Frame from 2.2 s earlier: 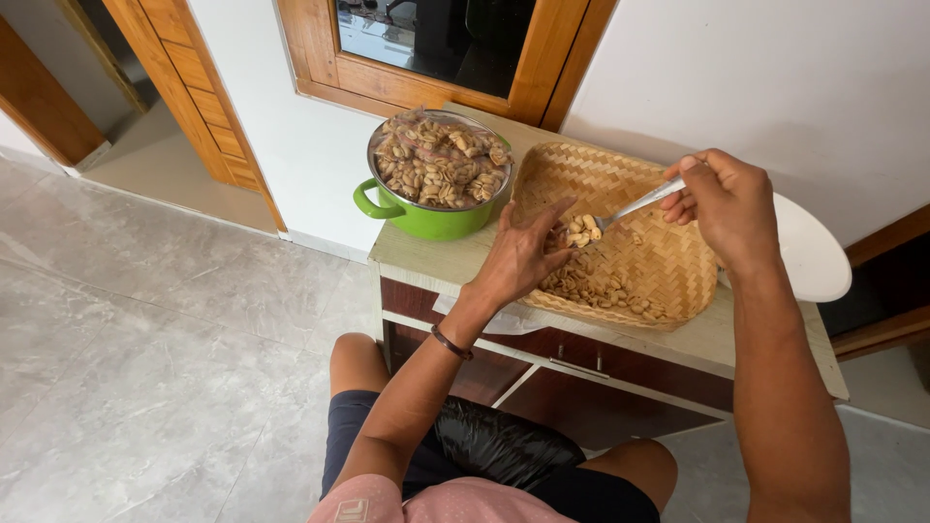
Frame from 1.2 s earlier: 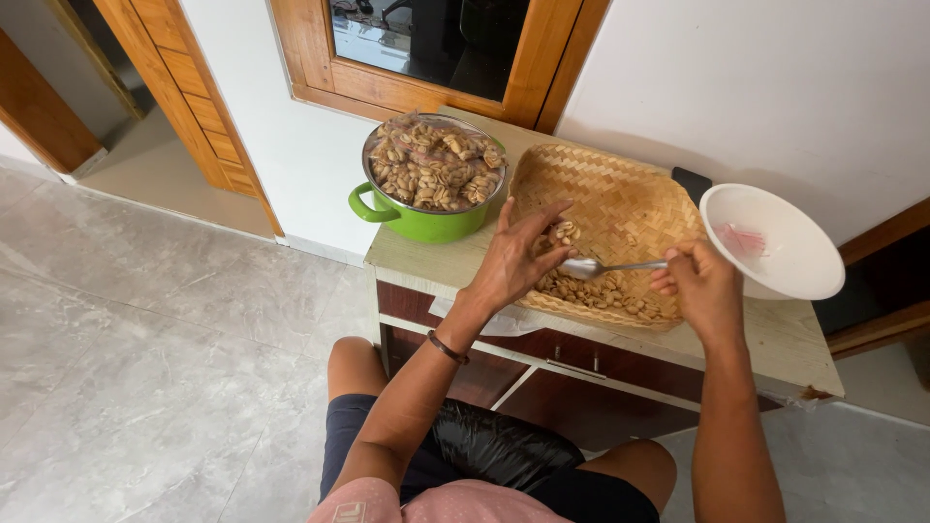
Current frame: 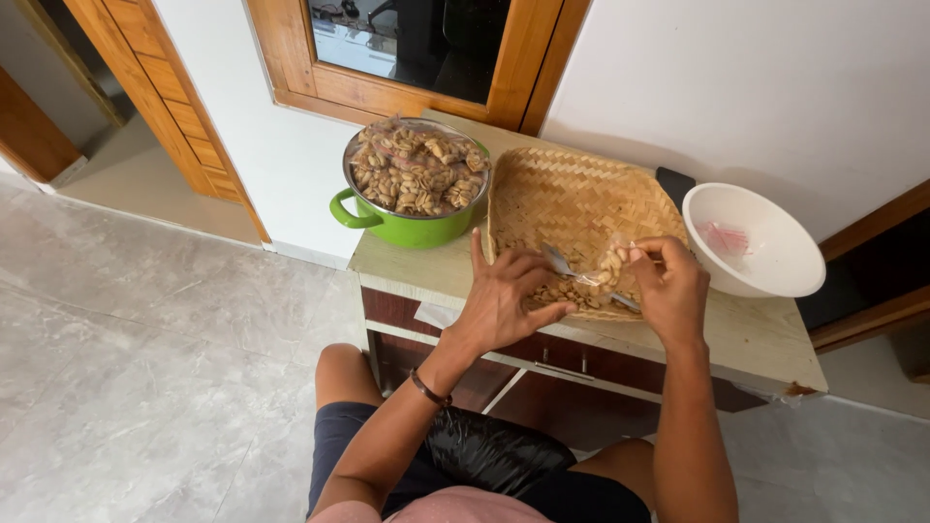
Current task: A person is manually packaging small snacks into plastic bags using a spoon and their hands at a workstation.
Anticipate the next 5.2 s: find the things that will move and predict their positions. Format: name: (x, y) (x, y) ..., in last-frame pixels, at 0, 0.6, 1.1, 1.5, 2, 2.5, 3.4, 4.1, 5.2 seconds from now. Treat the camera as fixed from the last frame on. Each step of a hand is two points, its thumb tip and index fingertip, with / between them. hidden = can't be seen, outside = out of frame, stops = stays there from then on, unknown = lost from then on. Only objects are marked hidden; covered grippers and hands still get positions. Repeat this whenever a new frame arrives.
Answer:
small clear plastic snack bag: (607, 267) (593, 264) (598, 269) (592, 267) (585, 267) (585, 264) (585, 254) (605, 239) (580, 254)
left hand: (572, 305)/(551, 288) (577, 297)/(569, 253) (600, 295)/(599, 248) (586, 276)/(590, 254) (577, 275)/(577, 249) (579, 276)/(581, 249) (571, 269)/(570, 239) (558, 262)/(556, 227) (599, 282)/(580, 224)
right hand: (637, 249)/(633, 248) (626, 257)/(623, 259) (621, 275)/(622, 257) (605, 279)/(620, 277) (596, 282)/(605, 269) (600, 276)/(604, 262) (618, 269)/(628, 256) (625, 244)/(626, 239) (599, 252)/(602, 247)

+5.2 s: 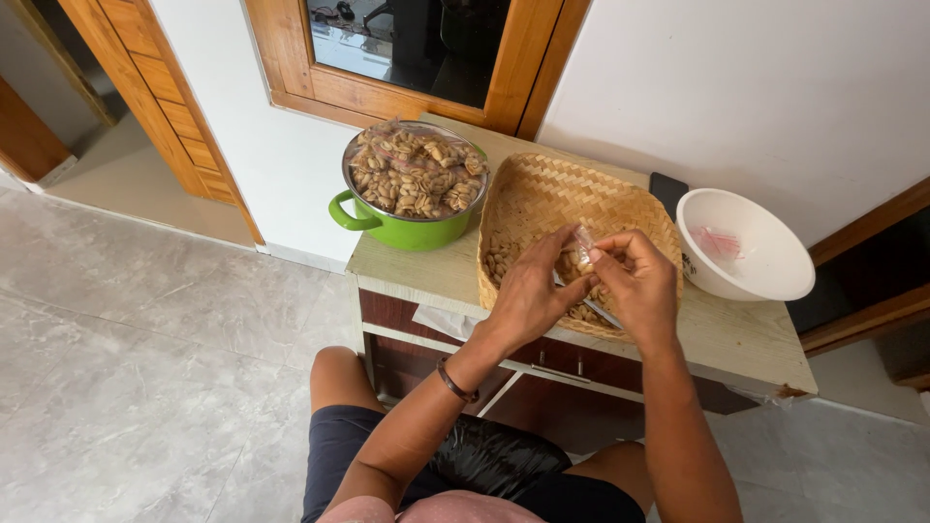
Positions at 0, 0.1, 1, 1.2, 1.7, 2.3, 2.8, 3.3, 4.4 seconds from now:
metal spoon: (590, 304) (590, 304) (590, 304) (590, 304) (590, 304) (570, 279) (546, 242) (572, 248) (629, 294)
small clear plastic snack bag: (575, 256) (573, 251) (572, 261) (567, 263) (545, 251) (474, 253) (353, 328) (288, 336) (296, 339)
left hand: (594, 284)/(575, 226) (585, 279)/(570, 223) (590, 284)/(570, 224) (589, 281)/(565, 238) (574, 270)/(557, 236) (502, 266)/(478, 231) (384, 333)/(360, 302) (311, 346)/(285, 318) (318, 349)/(294, 320)
right hand: (594, 255)/(596, 249) (586, 254)/(591, 249) (601, 250)/(590, 260) (597, 252)/(585, 262) (595, 267)/(593, 254) (596, 300)/(601, 305) (570, 254)/(566, 252) (609, 258)/(602, 263) (665, 290)/(666, 301)

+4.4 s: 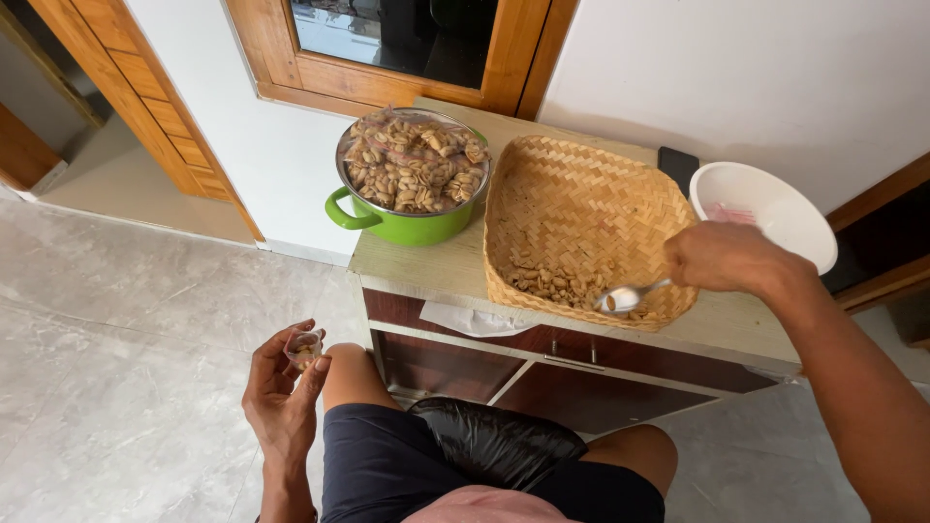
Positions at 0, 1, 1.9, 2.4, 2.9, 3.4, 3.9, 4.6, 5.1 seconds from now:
metal spoon: (650, 288) (612, 287) (597, 272) (566, 247) (622, 234) (650, 218) (645, 204) (606, 280) (606, 280)
small clear plastic snack bag: (302, 350) (297, 354) (307, 352) (349, 345) (526, 232) (558, 231) (549, 228) (559, 230) (571, 244)
left hand: (326, 360)/(299, 330) (322, 362)/(294, 334) (330, 360)/(304, 333) (369, 355)/(346, 325) (546, 249)/(532, 216) (578, 249)/(559, 221) (572, 245)/(554, 218) (574, 257)/(551, 232) (571, 262)/(560, 260)
right hand: (683, 276)/(684, 288) (634, 281)/(640, 286) (621, 277)/(620, 280) (595, 256)/(582, 254) (647, 239)/(638, 232) (669, 206)/(662, 210) (677, 194)/(669, 205) (590, 241)/(587, 217) (589, 223)/(589, 228)

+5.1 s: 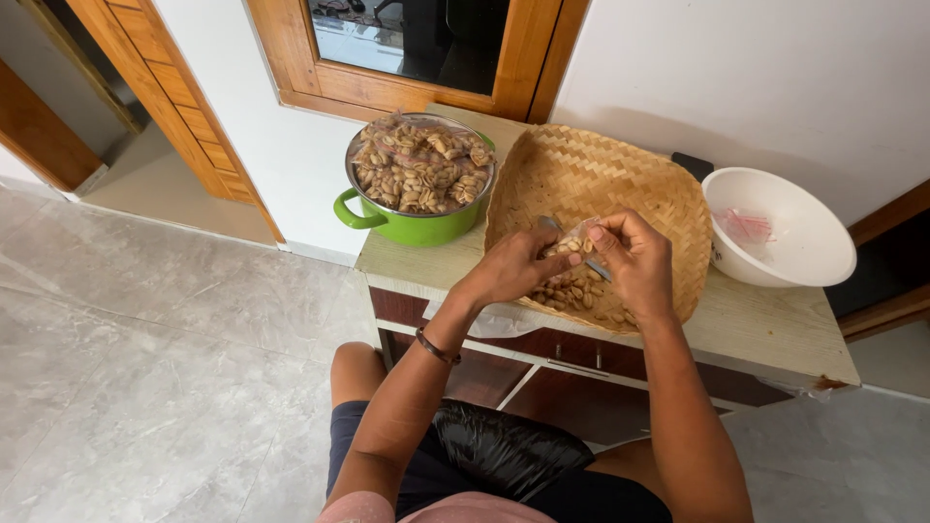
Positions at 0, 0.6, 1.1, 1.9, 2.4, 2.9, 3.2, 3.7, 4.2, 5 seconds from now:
small clear plastic snack bag: (573, 244) (606, 244) (623, 229) (566, 255) (565, 255) (564, 260) (557, 258) (560, 260) (560, 262) (570, 265)
left hand: (571, 262)/(562, 260) (550, 234)/(545, 204) (544, 303)/(530, 295) (588, 277)/(564, 222) (581, 279)/(562, 230) (577, 276)/(566, 238) (578, 279)/(557, 235) (583, 280)/(557, 240) (582, 279)/(561, 241) (591, 288)/(572, 242)
right hand: (591, 224)/(591, 229) (601, 224)/(604, 231) (617, 204)/(616, 210) (570, 238)/(573, 246) (606, 232)/(596, 236) (594, 253)/(588, 244) (579, 266)/(581, 251) (578, 268)/(581, 254) (576, 269)/(578, 255) (588, 266)/(587, 258)

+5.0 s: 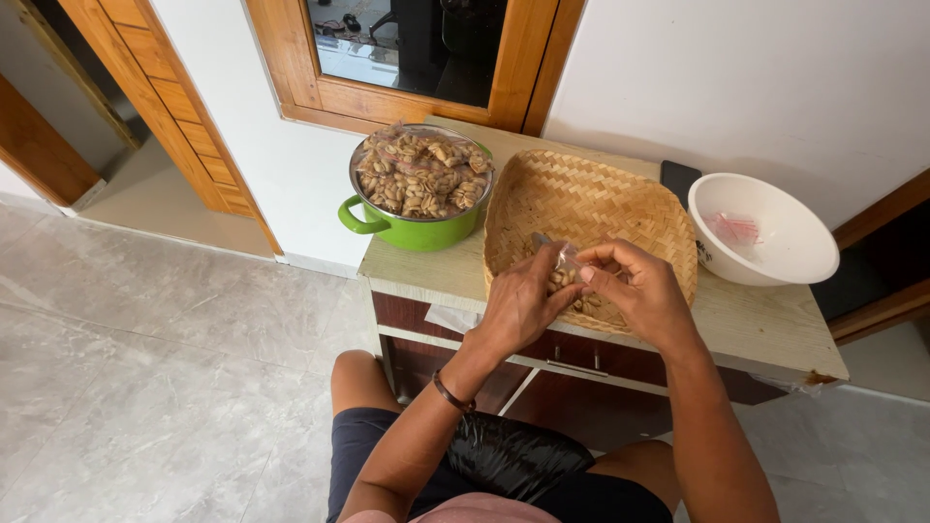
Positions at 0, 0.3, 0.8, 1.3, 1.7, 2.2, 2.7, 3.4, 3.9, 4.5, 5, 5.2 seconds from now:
metal spoon: (582, 274) (582, 274) (582, 274) (581, 279) (602, 239) (601, 258) (594, 268) (627, 220) (604, 215) (583, 276) (571, 276) (571, 276)
small clear plastic snack bag: (564, 269) (568, 268) (550, 260) (522, 250) (523, 250) (522, 252) (522, 250) (536, 255) (541, 255) (542, 256) (565, 268) (587, 278)
left hand: (584, 290)/(566, 247) (592, 298)/(565, 246) (573, 275)/(563, 241) (545, 256)/(532, 229) (542, 257)/(527, 229) (543, 260)/(520, 215) (544, 258)/(522, 213) (552, 260)/(528, 212) (554, 261)/(532, 212) (558, 269)/(537, 223) (581, 291)/(558, 236) (546, 288)/(518, 237)
right hand: (582, 269)/(580, 262) (583, 264)/(584, 270) (608, 241)/(594, 236) (610, 295)/(612, 291) (638, 245)/(636, 240) (639, 255)/(632, 254) (625, 263)/(619, 259) (679, 209)/(678, 211) (641, 197)/(644, 208) (618, 272)/(610, 263) (578, 252)/(579, 254) (616, 249)/(615, 252)

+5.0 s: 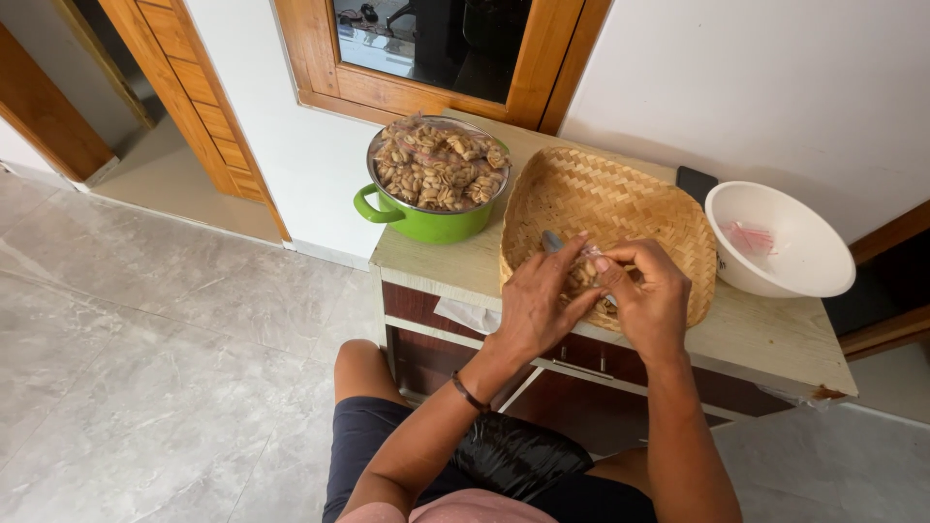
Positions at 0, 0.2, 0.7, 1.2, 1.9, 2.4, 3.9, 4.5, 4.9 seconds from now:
small clear plastic snack bag: (586, 269) (607, 281) (608, 260) (572, 317) (571, 362) (568, 368) (472, 152) hidden hidden
left hand: (600, 294)/(581, 237) (567, 288)/(541, 235) (534, 287)/(520, 252) (593, 346)/(587, 302) (592, 383)/(594, 351) (585, 386)/(589, 358) (469, 159)/(474, 147) (531, 179)/(515, 138) (529, 182)/(513, 156)
right hand: (600, 254)/(602, 256) (639, 252)/(638, 255) (632, 253)/(630, 258) (598, 297)/(599, 303) (592, 343)/(585, 339) (584, 348)/(579, 357) (761, 441)/(761, 434) (762, 448)/(763, 443) (758, 455)/(754, 448)

